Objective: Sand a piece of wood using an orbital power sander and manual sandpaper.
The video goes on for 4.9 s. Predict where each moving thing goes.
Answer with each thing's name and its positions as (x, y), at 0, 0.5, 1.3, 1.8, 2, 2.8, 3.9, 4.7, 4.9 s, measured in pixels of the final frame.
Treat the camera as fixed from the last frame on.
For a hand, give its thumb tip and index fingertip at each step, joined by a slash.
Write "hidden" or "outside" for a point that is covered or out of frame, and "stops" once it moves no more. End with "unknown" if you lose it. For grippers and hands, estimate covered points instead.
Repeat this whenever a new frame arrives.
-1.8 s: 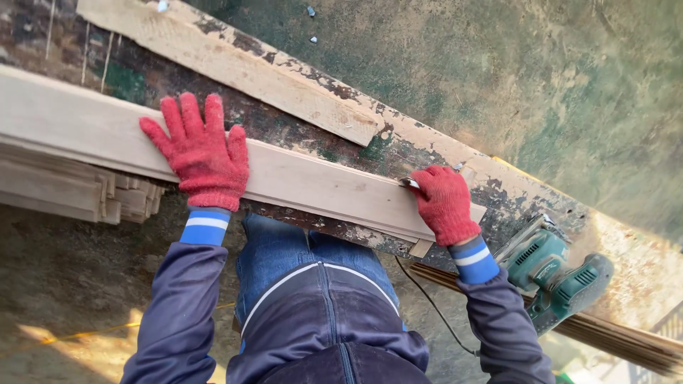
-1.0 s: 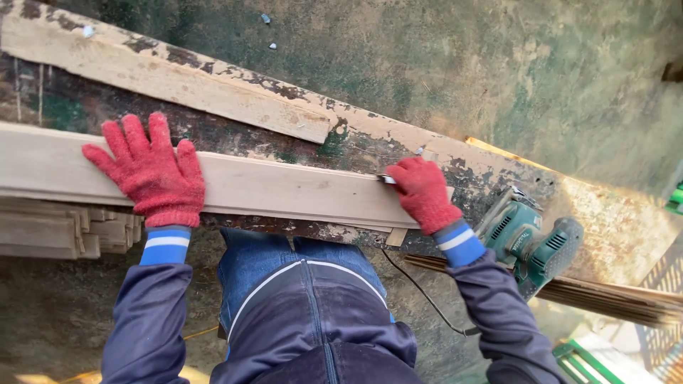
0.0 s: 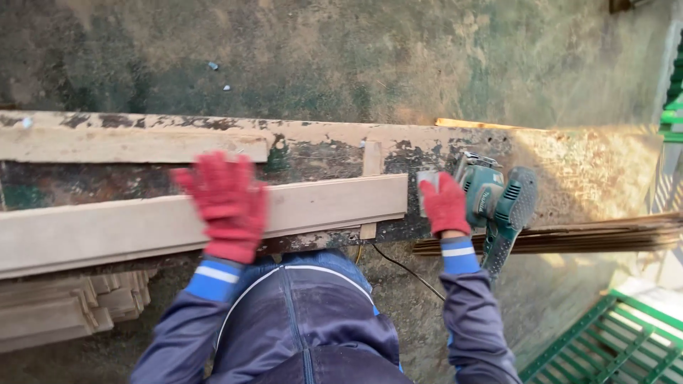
small gray-blue piece of sandpaper: (427, 188) (416, 176) (415, 178) (416, 210) (408, 199) (302, 204) (303, 214) (391, 209) (251, 213)
left hand: (272, 184)/(241, 154) (326, 195)/(314, 162) (326, 195)/(312, 164) (320, 199)/(308, 167) (270, 193)/(253, 163) (187, 223)/(163, 185) (183, 222)/(161, 185) (183, 221)/(161, 185) (182, 207)/(156, 173)
right hand: (418, 183)/(435, 176) (412, 174)/(417, 174) (410, 178)/(414, 181) (411, 205)/(424, 198) (406, 191)/(415, 181) (278, 216)/(288, 194) (285, 230)/(302, 204) (367, 217)/(382, 198) (232, 243)/(240, 209)

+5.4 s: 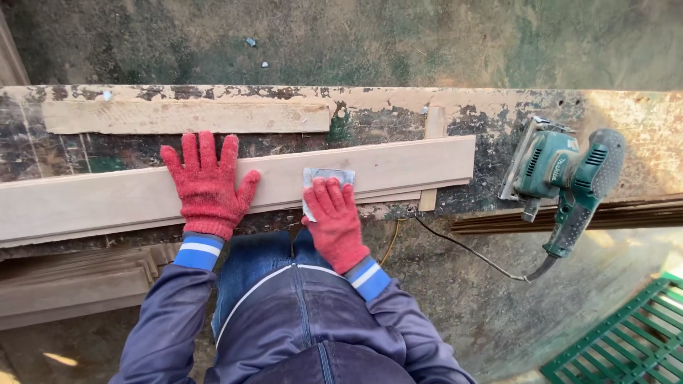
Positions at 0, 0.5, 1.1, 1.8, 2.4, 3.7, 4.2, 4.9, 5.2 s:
small gray-blue piece of sandpaper: (328, 189) (348, 193) (378, 179) (419, 169) (138, 193) outside outside outside (58, 212)
left hand: (258, 173)/(232, 137) (256, 173)/(232, 138) (257, 175)/(232, 141) (45, 214)/outside outside outside outside outside outside
right hand: (307, 219)/(315, 188) (326, 219)/(332, 191) (350, 209)/(360, 179) (391, 186)/(403, 163) (128, 232)/(121, 196) outside outside outside (37, 254)/(35, 220)

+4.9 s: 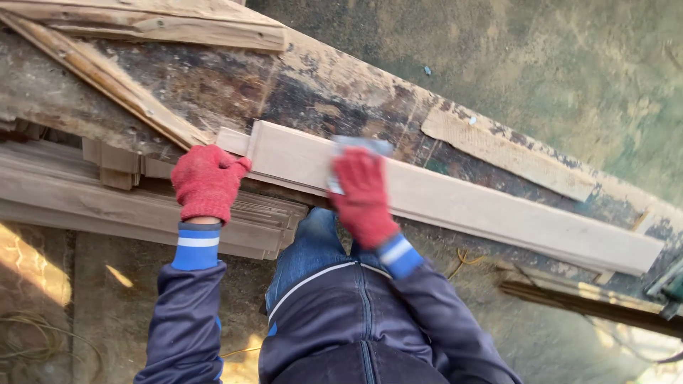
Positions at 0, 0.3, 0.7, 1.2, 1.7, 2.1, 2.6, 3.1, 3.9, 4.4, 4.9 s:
small gray-blue piece of sandpaper: (360, 159) (432, 203) (335, 178) (481, 218) (589, 262) (443, 203) (460, 210) (474, 219) (420, 205) (386, 189) (491, 204)
left hand: (248, 163)/(233, 169) (246, 162)/(234, 168) (242, 164)/(228, 170) (301, 160)/(300, 135) (380, 132)/(374, 107) (351, 125)/(321, 94) (353, 127)/(320, 94) (354, 128)/(322, 94) (354, 127)/(322, 96) (354, 127)/(321, 95) (351, 127)/(328, 100)
right hand: (328, 193)/(337, 162) (393, 226)/(401, 200) (324, 215)/(328, 181) (451, 228)/(472, 208) (554, 269)/(572, 250) (425, 231)/(432, 202) (428, 231)/(437, 208) (436, 234)/(447, 213) (398, 229)/(403, 203) (369, 220)/(378, 190) (456, 220)/(482, 199)

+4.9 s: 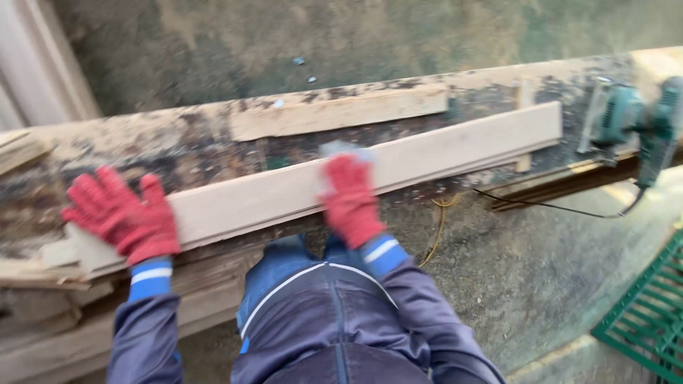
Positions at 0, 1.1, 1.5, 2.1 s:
small gray-blue piece of sandpaper: (345, 164) (531, 133) (556, 114) (559, 114)
left hand: (147, 176)/(101, 167) (422, 144)/(405, 119) (420, 146)/(404, 123) (449, 178)/(432, 128)
right hand: (326, 196)/(331, 164) (500, 151)/(512, 134) (518, 135)/(527, 115) (530, 126)/(542, 108)

